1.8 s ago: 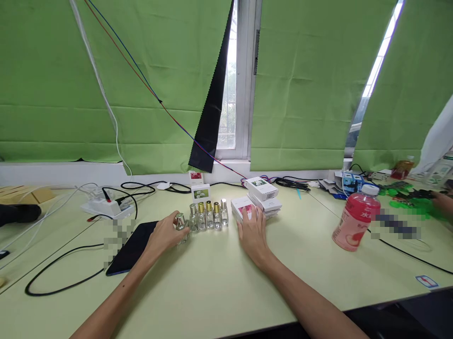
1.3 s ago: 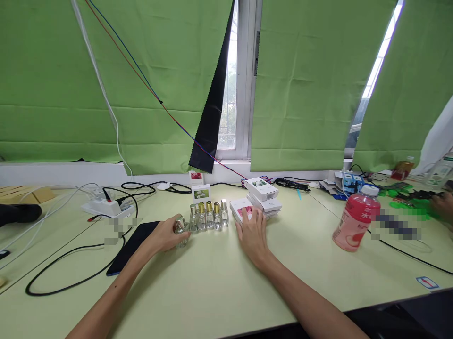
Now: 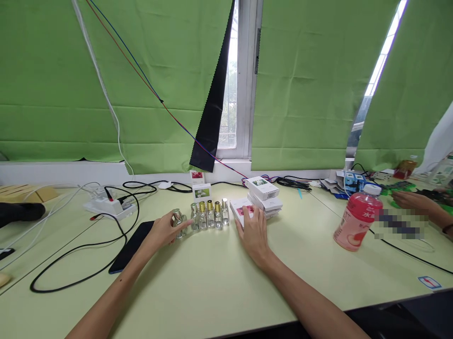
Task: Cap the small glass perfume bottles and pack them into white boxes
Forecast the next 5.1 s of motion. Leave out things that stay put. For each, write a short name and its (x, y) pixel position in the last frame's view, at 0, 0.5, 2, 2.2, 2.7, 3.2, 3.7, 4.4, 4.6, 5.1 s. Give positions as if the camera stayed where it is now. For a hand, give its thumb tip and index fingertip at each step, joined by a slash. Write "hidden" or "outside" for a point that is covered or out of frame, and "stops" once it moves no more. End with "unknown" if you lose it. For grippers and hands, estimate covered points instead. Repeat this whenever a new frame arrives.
gold-capped perfume bottle with red flower print: (202, 218) (202, 218) (202, 218) (202, 218) (206, 232) (215, 231) (215, 231) (222, 228) (220, 223) (220, 223)
white box with red flower picture: (243, 209) (243, 209) (243, 209) (243, 209) (243, 209) (243, 208) (243, 207) (240, 204) (230, 210) (200, 252)
left hand: (194, 221)/(177, 226) (190, 212)/(185, 201) (199, 209)/(202, 202) (201, 209)/(203, 205) (206, 220)/(205, 220) (217, 224)/(212, 218) (213, 236)/(211, 214) (212, 231)/(214, 214) (196, 214)/(194, 207) (191, 216)/(189, 223)
right hand: (239, 219)/(243, 208) (239, 218)/(242, 208) (241, 219)/(241, 209) (241, 219)/(242, 208) (242, 221)/(242, 208) (242, 218)/(245, 206) (245, 211)/(248, 205) (245, 212)/(250, 205) (236, 222)/(242, 210) (209, 263)/(207, 238)

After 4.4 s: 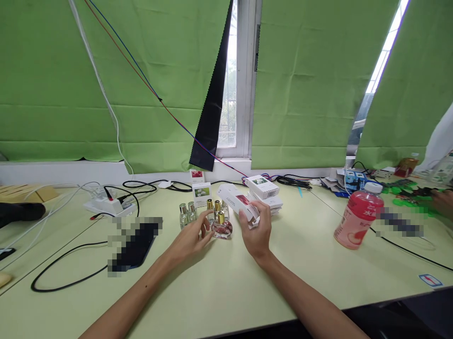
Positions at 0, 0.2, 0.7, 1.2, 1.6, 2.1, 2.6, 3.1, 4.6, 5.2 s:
white box with red flower picture: (239, 203) (229, 209) (199, 251) (202, 252) (201, 251) (196, 253) stops
left hand: (212, 230)/(213, 213) (196, 213)/(194, 206) (190, 215)/(189, 222) (209, 242)/(212, 231) (208, 267)/(220, 230) (201, 269)/(213, 233) (205, 272)/(218, 228) (207, 270)/(222, 225) (211, 267)/(221, 229) (209, 259)/(215, 233)
right hand: (244, 211)/(250, 204) (236, 221)/(242, 209) (209, 262)/(207, 237) (209, 264)/(207, 237) (206, 270)/(206, 235) (204, 269)/(206, 234) (213, 247)/(211, 232) (222, 235)/(220, 224) (225, 234)/(221, 231) (227, 231)/(219, 210)

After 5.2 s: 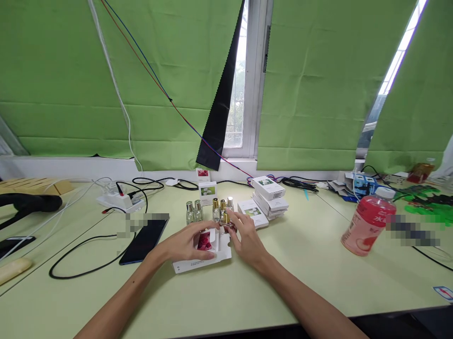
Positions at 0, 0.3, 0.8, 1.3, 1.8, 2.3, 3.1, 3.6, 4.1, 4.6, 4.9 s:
gold-capped perfume bottle with red flower print: (226, 223) (226, 224) (229, 226) (231, 226) (233, 226) (233, 226) (238, 222) (235, 225) (233, 228) stops
white box with red flower picture: (202, 251) (202, 251) (201, 251) (201, 247) (203, 250) (202, 248) (205, 246) (207, 244) (208, 244) stops
left hand: (215, 256)/(221, 231) (215, 257)/(221, 237) (214, 254)/(216, 238) (215, 248)/(215, 233) (215, 261)/(216, 238) (214, 257)/(216, 242) (217, 253)/(219, 235) (221, 249)/(221, 231) (224, 247)/(222, 229) stops
right hand: (232, 229)/(225, 209) (232, 231)/(222, 212) (230, 229)/(225, 214) (233, 229)/(230, 211) (233, 228)/(231, 211) (233, 228)/(232, 211) (239, 222)/(242, 206) (237, 219)/(243, 210) (235, 220)/(243, 212) stops

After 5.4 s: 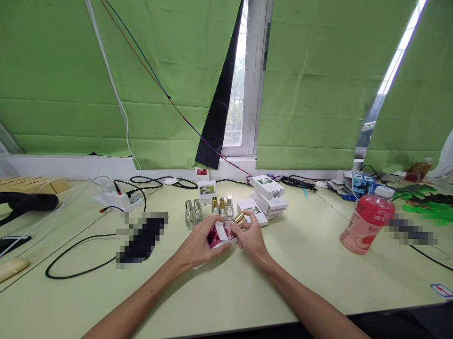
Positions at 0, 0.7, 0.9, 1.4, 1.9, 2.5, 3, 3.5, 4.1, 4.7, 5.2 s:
left hand: (227, 243)/(224, 222) (229, 240)/(216, 225) (228, 240)/(216, 224) (228, 239)/(216, 223) (228, 240)/(216, 223) (225, 247)/(219, 225) (224, 249)/(220, 225) stops

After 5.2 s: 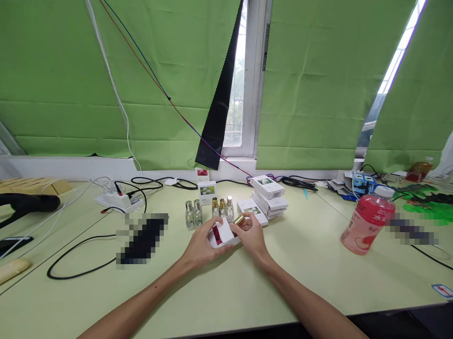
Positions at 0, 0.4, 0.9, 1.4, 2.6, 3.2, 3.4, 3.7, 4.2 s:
right hand: (232, 224)/(240, 217) (235, 219)/(240, 217) (242, 214)/(240, 221) (241, 216)/(241, 224) (236, 221)/(235, 226) (234, 223)/(232, 228) (233, 223)/(232, 229) (233, 223)/(232, 230) (233, 220)/(232, 234)

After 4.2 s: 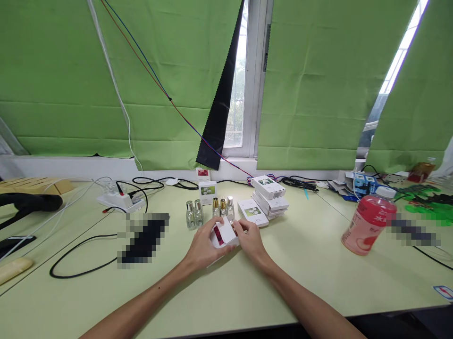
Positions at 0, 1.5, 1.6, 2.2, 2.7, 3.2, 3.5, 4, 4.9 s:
left hand: (232, 245)/(224, 227) (233, 242)/(215, 230) (234, 241)/(215, 230) (232, 239)/(214, 228) (224, 228)/(215, 217) (222, 225)/(219, 213) (223, 225)/(219, 210) (223, 226)/(219, 210) (224, 226)/(223, 214)
right hand: (234, 220)/(233, 234) (238, 222)/(233, 213) (237, 223)/(232, 213) (235, 227)/(232, 211) (234, 226)/(234, 212) (235, 224)/(231, 215) (235, 224)/(228, 215) (235, 223)/(226, 220) (236, 222)/(225, 220)

